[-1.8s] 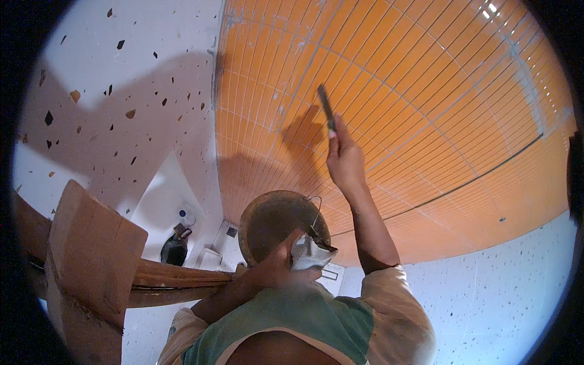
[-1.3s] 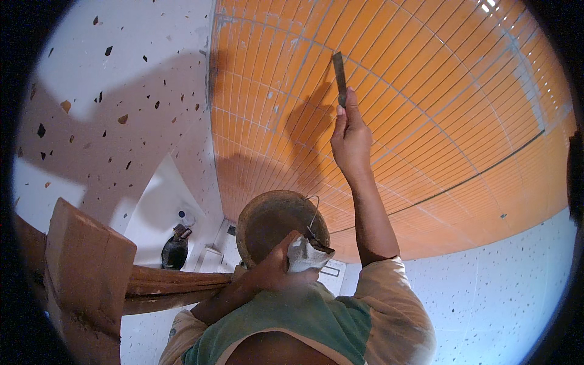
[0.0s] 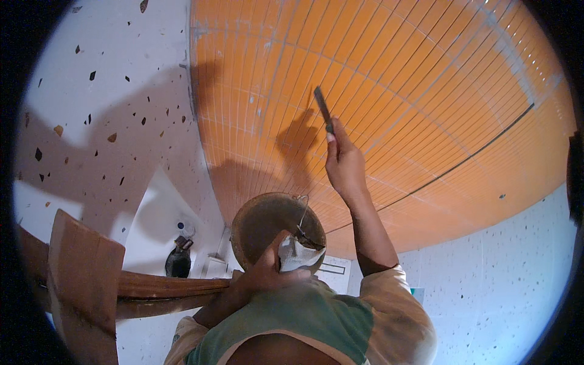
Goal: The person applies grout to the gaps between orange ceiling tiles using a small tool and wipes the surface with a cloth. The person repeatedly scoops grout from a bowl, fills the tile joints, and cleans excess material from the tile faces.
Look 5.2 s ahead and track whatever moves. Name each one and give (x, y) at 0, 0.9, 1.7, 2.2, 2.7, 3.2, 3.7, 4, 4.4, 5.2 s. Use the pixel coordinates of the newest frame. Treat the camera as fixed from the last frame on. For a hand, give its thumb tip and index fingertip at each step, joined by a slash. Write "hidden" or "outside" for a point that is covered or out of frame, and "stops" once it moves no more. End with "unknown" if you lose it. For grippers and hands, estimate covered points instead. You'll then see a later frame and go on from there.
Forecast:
metal putty knife: (327, 118) (341, 91) (352, 96) (354, 118) (363, 103) (373, 122) (373, 119) (373, 120) (373, 109) (395, 122)
round bucket with wire handle: (277, 235) (277, 232) (280, 231) (282, 235) (283, 236) (287, 238) stops
gray wiping cloth: (299, 255) (298, 255) (296, 254) (296, 253) (294, 255) (291, 252) (291, 254) (288, 251) (291, 253) (285, 251)
left hand: (306, 273)/(300, 239) (305, 278)/(298, 233) (304, 273)/(296, 240) (302, 272)/(294, 231) (299, 274)/(284, 229) (295, 269)/(289, 230) (297, 273)/(289, 233) (294, 271)/(288, 231) (296, 272)/(291, 230) (289, 271)/(288, 227)
right hand: (330, 137)/(336, 117) (340, 115)/(352, 93) (350, 121)/(362, 101) (352, 146)/(361, 126) (358, 128)/(368, 109) (370, 145)/(379, 128) (369, 144)/(377, 126) (372, 146)/(381, 129) (369, 130)/(378, 113) (390, 144)/(401, 129)

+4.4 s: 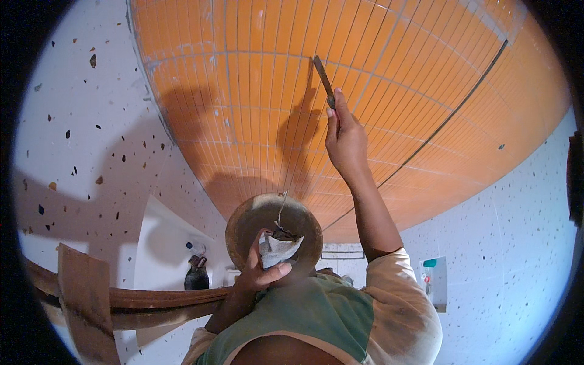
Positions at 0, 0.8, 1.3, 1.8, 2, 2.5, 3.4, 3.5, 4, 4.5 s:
metal putty knife: (328, 90) (357, 97) (365, 107) (370, 102) (360, 132) (387, 108) (395, 112) (384, 127) (240, 245) (253, 248)
round bucket with wire handle: (273, 239) (276, 238) (275, 237) (278, 237) (278, 237) (279, 237) (280, 239) (279, 239) (282, 230) (292, 229)
gray wiping cloth: (278, 250) (275, 249) (272, 250) (270, 256) (268, 253) (268, 251) (265, 249) (265, 250) (255, 267) (279, 252)
left hand: (285, 268)/(275, 228) (281, 268)/(274, 226) (279, 269)/(266, 232) (276, 272)/(266, 232) (274, 271)/(264, 230) (271, 267)/(270, 233) (260, 257)/(267, 233) (258, 254)/(267, 232) (247, 247)/(260, 233) (258, 253)/(276, 233)
right hand: (329, 112)/(336, 92) (357, 121)/(366, 102) (364, 131)/(373, 113) (370, 124)/(377, 105) (367, 149)/(369, 133) (386, 128)/(394, 113) (393, 132)/(400, 117) (384, 146)/(390, 131) (266, 258)/(263, 236) (281, 265)/(285, 221)

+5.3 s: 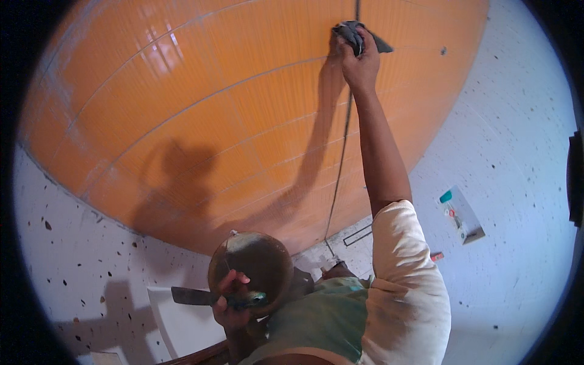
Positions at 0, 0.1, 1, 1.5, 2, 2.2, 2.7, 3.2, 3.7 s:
metal putty knife: (214, 298) (214, 298) (212, 306) (214, 303) (218, 299) (220, 297) (224, 295) (223, 295) (229, 292)
round bucket with wire handle: (250, 272) (248, 273) (226, 277) (223, 279) (219, 283) (220, 285) (220, 285) (219, 287) (224, 286)
gray wiping cloth: (357, 37) (340, 53) (196, 114) (180, 131) (162, 170) (130, 151) (147, 172) (156, 181) (173, 190)
left hand: (218, 301)/(234, 273) (219, 301)/(237, 275) (230, 308)/(247, 278) (232, 306)/(252, 278) (236, 302)/(249, 273) (236, 300)/(250, 274) (241, 300)/(250, 273) (242, 299)/(245, 271) (251, 296)/(246, 270)
right hand: (344, 44)/(357, 36) (317, 70)/(330, 52) (207, 151)/(193, 133) (201, 156)/(183, 142) (180, 179)/(163, 176) (152, 161)/(136, 153) (167, 181)/(154, 173) (160, 180)/(148, 166) (157, 155)/(147, 148)

